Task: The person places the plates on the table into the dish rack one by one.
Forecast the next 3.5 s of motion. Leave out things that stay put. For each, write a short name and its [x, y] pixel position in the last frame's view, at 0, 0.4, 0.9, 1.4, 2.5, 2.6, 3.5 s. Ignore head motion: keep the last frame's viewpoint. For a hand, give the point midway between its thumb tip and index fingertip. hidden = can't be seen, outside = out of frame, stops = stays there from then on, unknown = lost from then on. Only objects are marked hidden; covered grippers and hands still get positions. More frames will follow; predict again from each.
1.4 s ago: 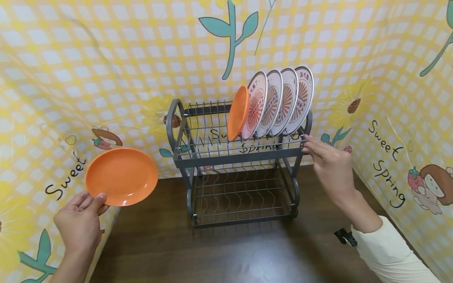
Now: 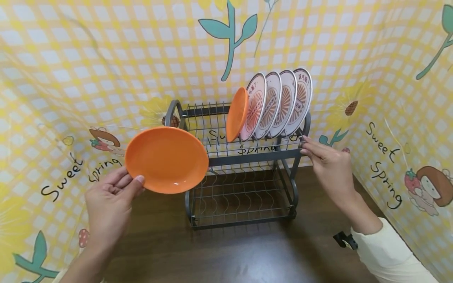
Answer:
orange plastic plate: [167, 160] [192, 159] [227, 165] [241, 169] [258, 85] [257, 79] [221, 89]
left hand: [136, 168] [158, 166] [190, 167] [204, 169] [191, 147] stops
right hand: [292, 146] [295, 145] [274, 154] [260, 172] [275, 102] [272, 97] [226, 89]

